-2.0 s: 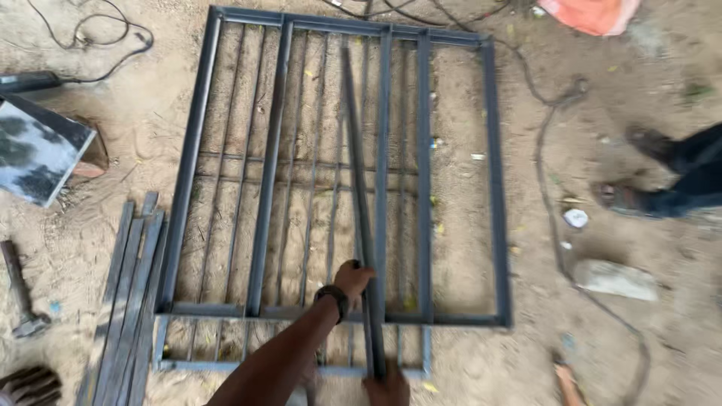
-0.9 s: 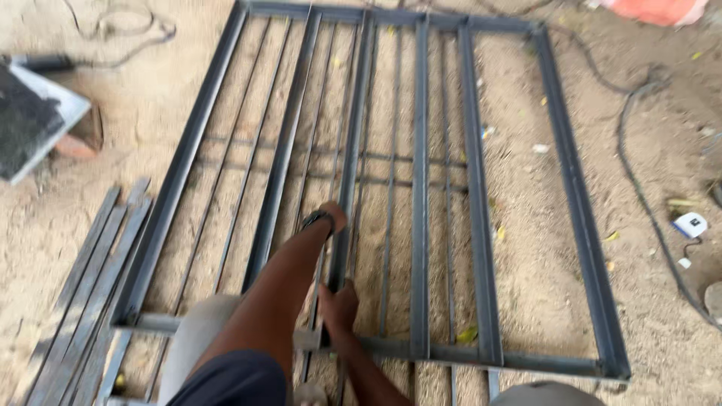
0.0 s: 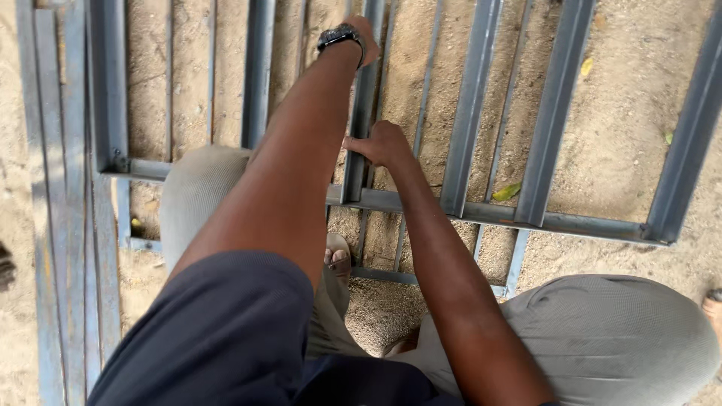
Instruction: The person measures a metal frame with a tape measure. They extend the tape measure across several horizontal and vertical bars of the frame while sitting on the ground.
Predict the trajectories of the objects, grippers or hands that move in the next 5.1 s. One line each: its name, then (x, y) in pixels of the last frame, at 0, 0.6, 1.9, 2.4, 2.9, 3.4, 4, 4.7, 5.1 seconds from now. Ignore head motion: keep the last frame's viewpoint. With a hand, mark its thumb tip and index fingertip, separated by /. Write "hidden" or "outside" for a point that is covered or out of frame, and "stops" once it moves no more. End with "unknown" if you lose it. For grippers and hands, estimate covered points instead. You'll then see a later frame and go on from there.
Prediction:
tape measure: hidden hidden outside outside (708, 291) stops
steel angle bar: (367, 79) outside stops
steel angle bar: (555, 101) (555, 101) (555, 101) (555, 101) (555, 101) outside outside outside outside
left hand: (359, 49)/(353, 50) (561, 99)/(588, 45) (547, 166)/(555, 84) (519, 143)/(541, 89) (579, 150)/(534, 137) (578, 197)/(537, 169) (562, 206)/(528, 177) (564, 207)/(533, 178) (576, 214)/(547, 185)
right hand: (341, 143)/(373, 159) (672, 115)/(716, 113) outside (694, 275)/outside outside (577, 41)/(609, 23) (578, 11)/(580, 30) (587, 15)/(585, 31) (600, 49)/(617, 26)

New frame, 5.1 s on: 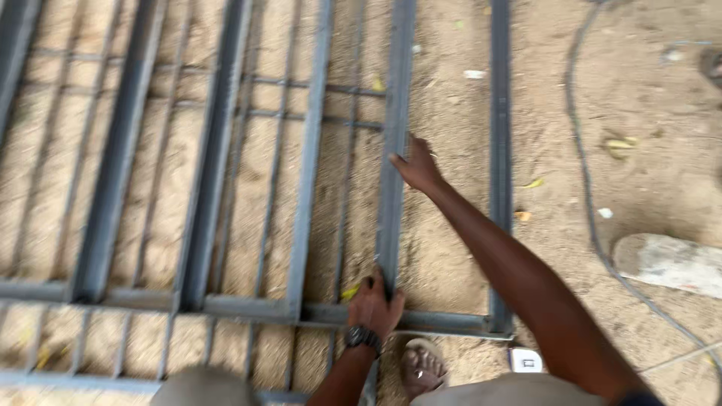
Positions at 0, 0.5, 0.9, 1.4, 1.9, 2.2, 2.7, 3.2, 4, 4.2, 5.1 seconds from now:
tape measure: (526, 361) (526, 361) (519, 377) (527, 373) (413, 340) (332, 289) (297, 281) (305, 287) stops
steel angle bar: (397, 118) (388, 141) (381, 227) (381, 227) (381, 227) (381, 227) (381, 227) (381, 227) (389, 222) (393, 219) (393, 232)
left hand: (398, 293)/(372, 268) (405, 299)/(370, 268) (384, 247)/(373, 243) (402, 292)/(398, 281) (427, 364)/(418, 320) (344, 292)/(347, 281) (302, 282)/(301, 275) (308, 285)/(308, 280) stops
right hand: (390, 156)/(403, 140) (483, 379)/(492, 351) (511, 386)/(524, 356) (505, 385)/(536, 363) (421, 327)/(422, 315) (457, 314)/(462, 307) (480, 289)/(474, 292) (390, 330)/(407, 320) (394, 325)/(408, 332) (397, 327)/(412, 331) (400, 326)/(415, 330)

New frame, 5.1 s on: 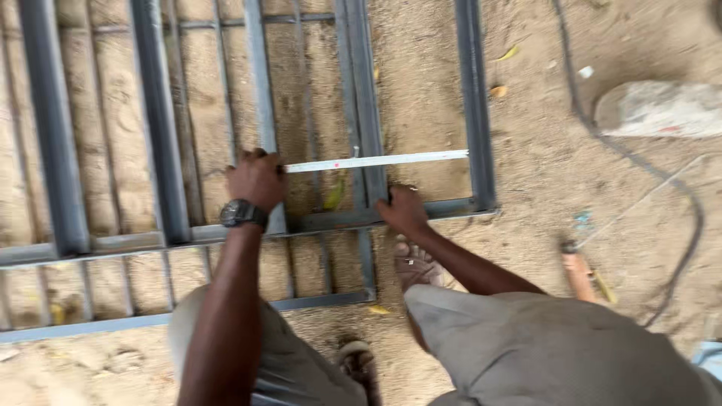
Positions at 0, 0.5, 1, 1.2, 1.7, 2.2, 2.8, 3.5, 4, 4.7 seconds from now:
tape measure: (274, 170) (271, 166) (270, 167) (270, 167) (271, 166) (396, 225) (498, 170) (467, 159) (455, 179) (458, 157)
steel angle bar: (367, 101) (364, 94) (365, 95) (363, 97) (371, 90) (329, 93) stops
steel angle bar: (263, 101) (263, 101) (263, 101) (263, 101) (263, 101) (263, 101) (239, 102) (244, 102) (230, 81) (235, 110)
left hand: (277, 167)/(273, 165) (277, 167)/(275, 162) (273, 168)/(271, 161) (274, 169)/(271, 164) (277, 168)/(273, 161) (374, 203)/(378, 208) (271, 216)/(236, 193) (275, 208)/(255, 199) (264, 199)/(239, 198) (262, 205)/(244, 199)
right hand: (375, 203)/(388, 205) (370, 204)/(388, 208) (368, 205)/(381, 203) (367, 206)/(383, 205) (370, 205)/(389, 207) (382, 230)/(384, 212) (479, 177)/(482, 166) (454, 169)/(455, 159) (441, 187)/(445, 177) (441, 169)/(446, 159)

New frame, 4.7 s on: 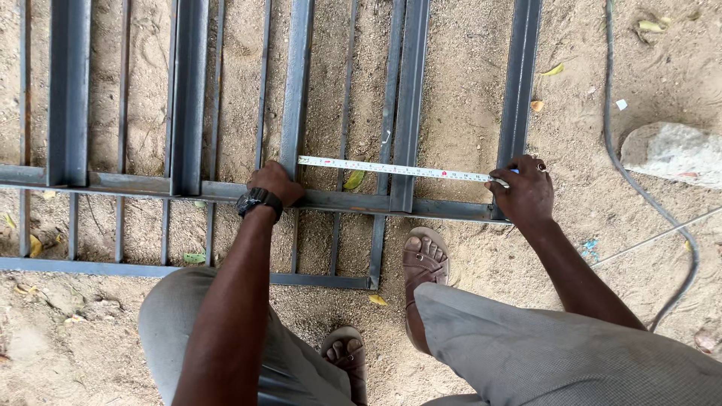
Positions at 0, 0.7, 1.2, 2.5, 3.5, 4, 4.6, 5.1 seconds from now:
tape measure: (508, 178) (458, 154) (393, 144) (371, 148) (258, 24) (111, 129) (113, 136) (116, 145)
steel angle bar: (188, 90) (172, 38) (152, 37) (137, 52) outside stops
steel angle bar: (296, 90) outside stops
steel angle bar: (69, 90) (69, 90) (69, 90) (69, 90) outside outside outside outside
left hand: (300, 189)/(283, 180) (179, 167)/(119, 141) (168, 162)/(130, 154) (145, 155)/(110, 139) (31, 175)/outside (30, 170)/outside (41, 154)/outside (42, 159)/(18, 165)
right hand: (487, 187)/(494, 177) (441, 160)/(449, 148) (379, 153)/(384, 142) (359, 156)/(364, 146) (249, 60)/(255, 29) (106, 146)/(109, 131) (107, 147)/(114, 135) (110, 158)/(114, 144)

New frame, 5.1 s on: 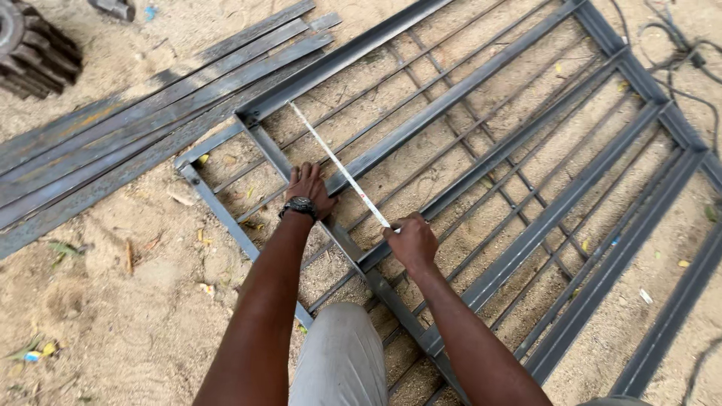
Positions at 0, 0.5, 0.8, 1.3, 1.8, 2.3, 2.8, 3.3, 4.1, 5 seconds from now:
tape measure: (396, 230) (397, 227) (407, 222) (403, 225) (405, 227) (414, 234) (489, 334) (480, 323) outside (493, 332)
steel angle bar: (451, 96) (460, 86) (474, 81) (453, 85) (444, 85) (438, 84) (406, 127) (410, 135) (403, 116) hidden
left hand: (341, 199)/(315, 187) (346, 193)/(325, 174) (352, 191)/(331, 174) (346, 181)/(324, 172) (342, 186)/(321, 175) (337, 189)/(321, 171) (352, 184)/(333, 166) (351, 190)/(337, 175) (341, 168)/(322, 151) (496, 337)/(490, 335)
right hand: (385, 233)/(392, 228) (389, 230)/(397, 225) (399, 224)/(405, 219) (391, 228)/(398, 222) (392, 230)/(398, 225) (399, 238)/(408, 235) (473, 330)/(484, 325) (464, 321)/(472, 316) outside outside

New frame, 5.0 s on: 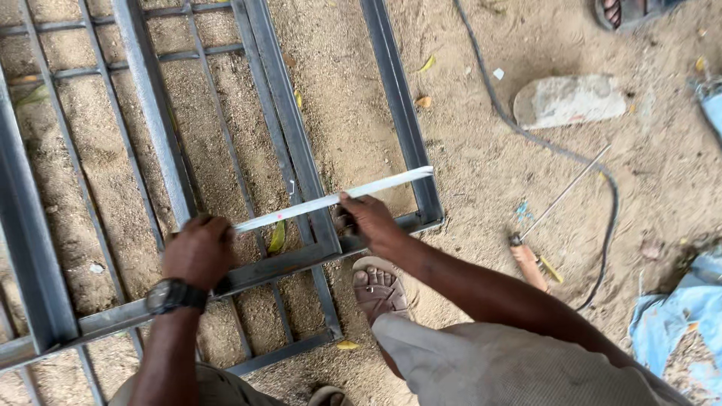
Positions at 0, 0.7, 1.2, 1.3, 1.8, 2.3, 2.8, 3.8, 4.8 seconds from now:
tape measure: (220, 233) (224, 229) (230, 228) (231, 230) (230, 232) (227, 234) (229, 233) (391, 207) (396, 194)
steel angle bar: (290, 118) (289, 125) (292, 119) (291, 119) (290, 123) (289, 122) (291, 120) (258, 143) (258, 143)
steel angle bar: (156, 113) (156, 113) (156, 113) (156, 113) (156, 113) (156, 113) (156, 113) (156, 113) (173, 170)
left hand: (229, 231)/(230, 231) (227, 227)/(224, 228) (235, 230)/(231, 231) (236, 230)/(232, 230) (235, 234)/(230, 235) (233, 234)/(228, 236) (233, 234)/(229, 236) (266, 224)/(276, 226) (214, 229)/(200, 248)
right hand: (340, 196)/(339, 210) (341, 241)/(357, 229) (334, 239)/(349, 231) (335, 240)/(350, 231) (338, 236)/(351, 236) (337, 238)/(349, 236) (334, 245)/(350, 238) (383, 218)/(371, 204) (386, 208)/(385, 197)

